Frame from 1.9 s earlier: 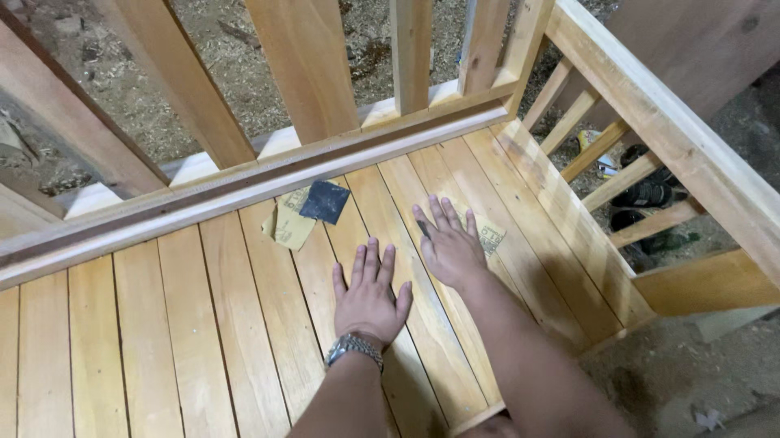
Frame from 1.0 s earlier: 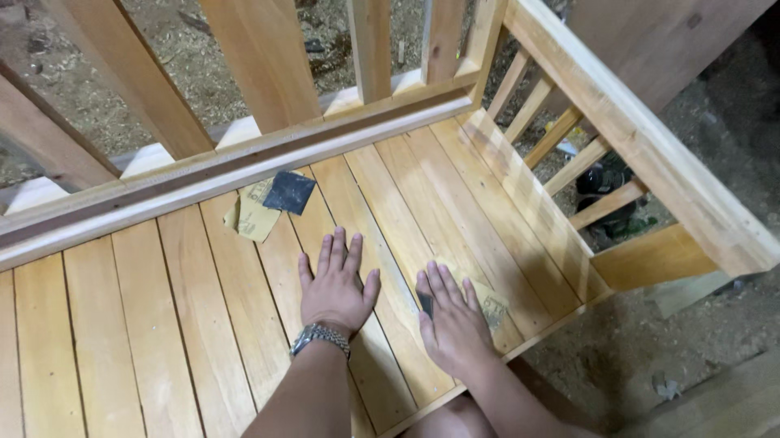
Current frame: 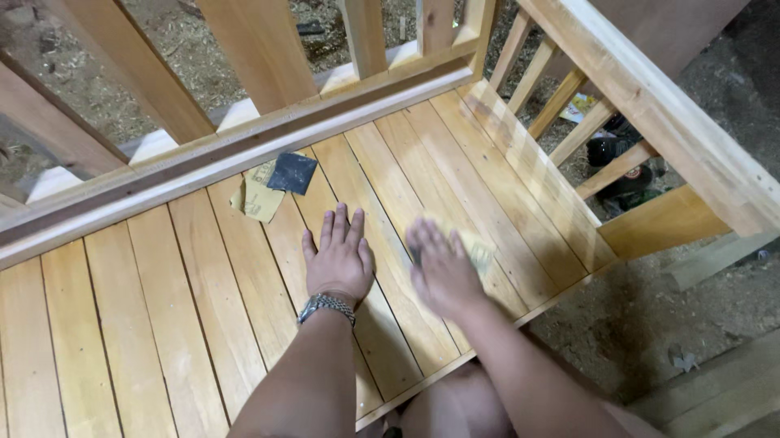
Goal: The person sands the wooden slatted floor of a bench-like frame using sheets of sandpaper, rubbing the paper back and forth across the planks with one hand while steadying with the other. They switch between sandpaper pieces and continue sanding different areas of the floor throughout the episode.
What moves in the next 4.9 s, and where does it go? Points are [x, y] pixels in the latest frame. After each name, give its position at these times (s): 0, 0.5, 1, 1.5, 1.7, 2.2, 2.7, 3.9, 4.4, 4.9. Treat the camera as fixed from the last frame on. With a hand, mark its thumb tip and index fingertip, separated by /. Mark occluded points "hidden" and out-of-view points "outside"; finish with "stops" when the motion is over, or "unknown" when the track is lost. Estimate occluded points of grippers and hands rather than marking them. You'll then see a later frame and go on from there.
large sandpaper sheet, tan back and black grit: [461, 252] [422, 240] [430, 268] [467, 297] [460, 247] [493, 293] [486, 279] [499, 245] [505, 239] [488, 261]
left hand: [364, 243]/[357, 210] [361, 241]/[343, 210] [362, 240]/[345, 208] [370, 241]/[340, 208] [371, 242]/[338, 209] [375, 246]/[343, 205] [412, 263]/[373, 228] [405, 268]/[393, 233] stops
right hand: [412, 268]/[411, 226] [378, 259]/[374, 222] [397, 305]/[381, 263] [432, 326]/[415, 282] [418, 262]/[412, 228] [453, 311]/[445, 269] [442, 287]/[443, 248] [458, 244]/[468, 208] [460, 239]/[473, 203] [441, 258]/[453, 224]

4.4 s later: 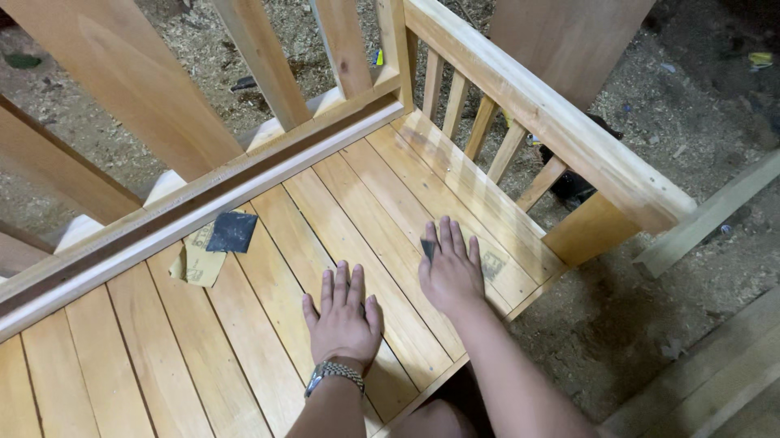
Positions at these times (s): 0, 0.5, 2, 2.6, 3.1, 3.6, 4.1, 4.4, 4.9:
large sandpaper sheet, tan back and black grit: [468, 254] [454, 280] [473, 265] [473, 264] [467, 279] [462, 291] [448, 273] [439, 254] [426, 245]
right hand: [424, 261]/[432, 224] [408, 283]/[416, 247] [426, 270]/[432, 235] [426, 278]/[417, 240] [432, 282]/[436, 243] [415, 290]/[422, 249] [402, 270]/[411, 231] [396, 269]/[403, 231] [418, 293]/[411, 244]

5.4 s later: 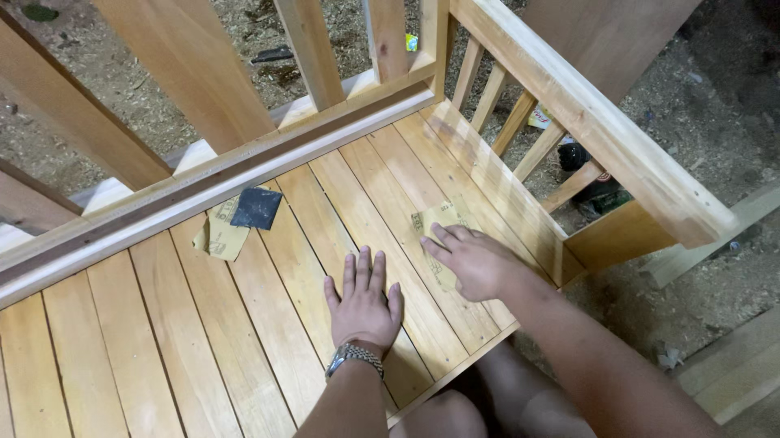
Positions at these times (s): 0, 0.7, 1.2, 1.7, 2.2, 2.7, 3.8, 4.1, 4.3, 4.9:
large sandpaper sheet, tan back and black grit: [444, 240] [443, 231] [438, 230] [453, 271] [444, 238] [450, 240] [460, 266] [447, 268] [447, 263] [418, 231]
left hand: [396, 285]/[378, 251] [395, 286]/[376, 251] [397, 286]/[378, 250] [395, 288]/[376, 253] [394, 285]/[375, 250] [391, 287]/[372, 253] [368, 286]/[351, 253] [383, 266]/[376, 243] [392, 241]/[422, 235] [402, 252]/[409, 238]
right hand: [463, 280]/[423, 236] [449, 267]/[425, 231] [429, 268]/[423, 240] [416, 305]/[416, 263] [409, 261]/[407, 227] [415, 262]/[416, 228] [521, 252]/[496, 250] [484, 243]/[483, 225] [483, 245]/[484, 227] [489, 237]/[496, 223]

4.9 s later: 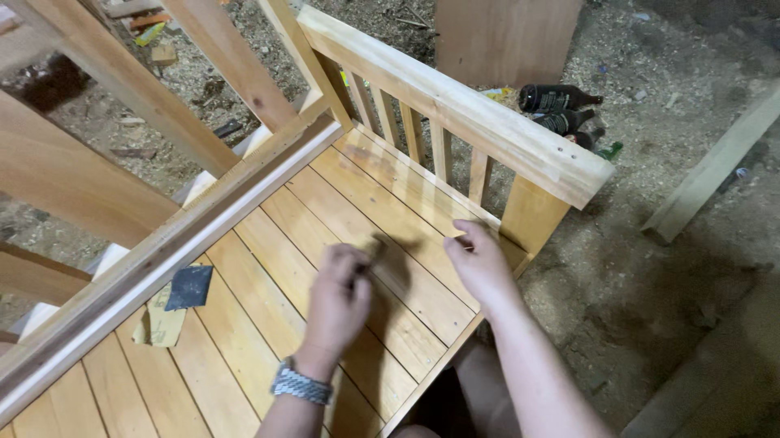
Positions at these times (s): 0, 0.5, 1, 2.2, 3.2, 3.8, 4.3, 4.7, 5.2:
large sandpaper sheet, tan back and black grit: [369, 255] [368, 275] [356, 276] [408, 254] [453, 258] [434, 231] [438, 223] [441, 218] [450, 238]
left hand: [358, 281]/[363, 265] [407, 285]/[403, 253] [394, 296]/[396, 259] [440, 276]/[447, 249] [486, 298]/[495, 275] [468, 253]/[468, 227] [471, 241]/[468, 217] [470, 242]/[471, 216] [486, 263]/[489, 236]
right hand: [445, 239]/[454, 222] [450, 242]/[453, 226] [442, 245]/[444, 231] [489, 249]/[492, 233] [490, 247]/[493, 235] [496, 246]/[494, 235] [498, 241]/[497, 229] stops

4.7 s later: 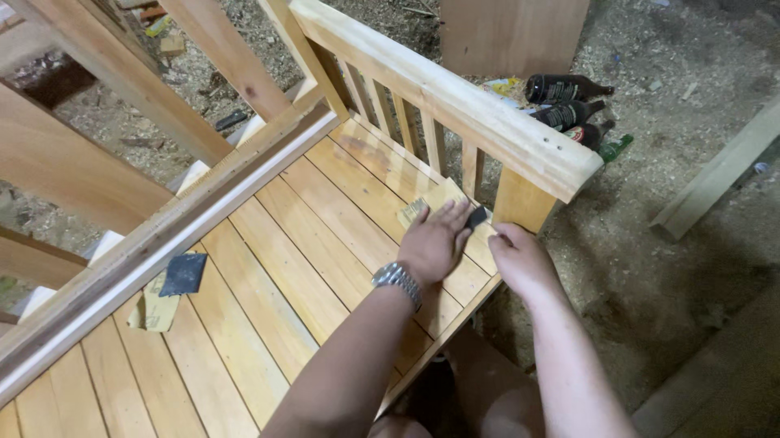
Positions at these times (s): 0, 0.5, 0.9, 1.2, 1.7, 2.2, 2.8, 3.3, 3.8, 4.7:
large sandpaper sheet, tan back and black grit: [440, 211] [449, 232] [450, 228] [449, 244] [432, 242] [417, 247] [419, 266] [433, 252] [431, 229] [397, 216]
left hand: [469, 236]/[471, 209] [484, 257]/[488, 230] [486, 258]/[489, 230] [483, 282]/[490, 254] [464, 269]/[467, 241] [453, 274]/[455, 244] [348, 292]/[317, 261] [355, 281]/[324, 257] [363, 278]/[330, 252] [368, 275]/[336, 249]
right hand: [492, 237]/[493, 228] [494, 231]/[494, 228] [493, 230]/[493, 225] [491, 231]/[491, 224] [486, 231]/[487, 222] [473, 235]/[476, 224] [431, 317]/[429, 254] [422, 287]/[438, 240] [424, 258]/[423, 219] [387, 242]/[386, 207]

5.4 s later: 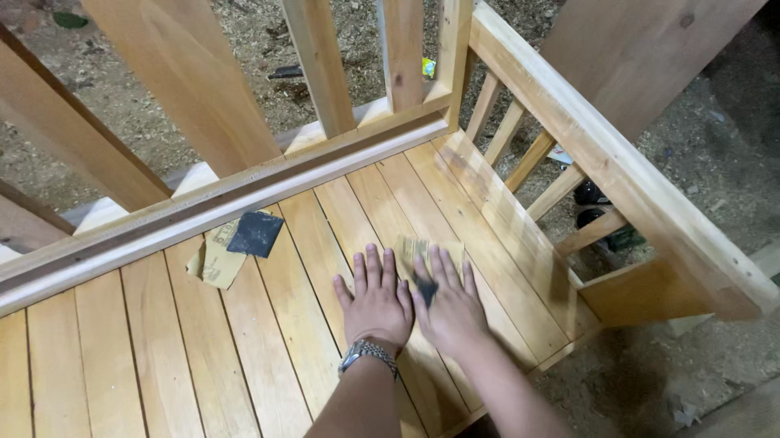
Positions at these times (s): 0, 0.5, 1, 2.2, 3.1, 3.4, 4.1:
large sandpaper sheet, tan back and black grit: [430, 264] [427, 225] [451, 225] [480, 222] [486, 246] [479, 200] [465, 193]
right hand: [414, 290]/[419, 253] [409, 246]/[418, 211] [434, 248]/[446, 213] [464, 237]/[483, 203] [470, 264]/[482, 223] [461, 212]/[481, 180] [448, 206]/[465, 172]

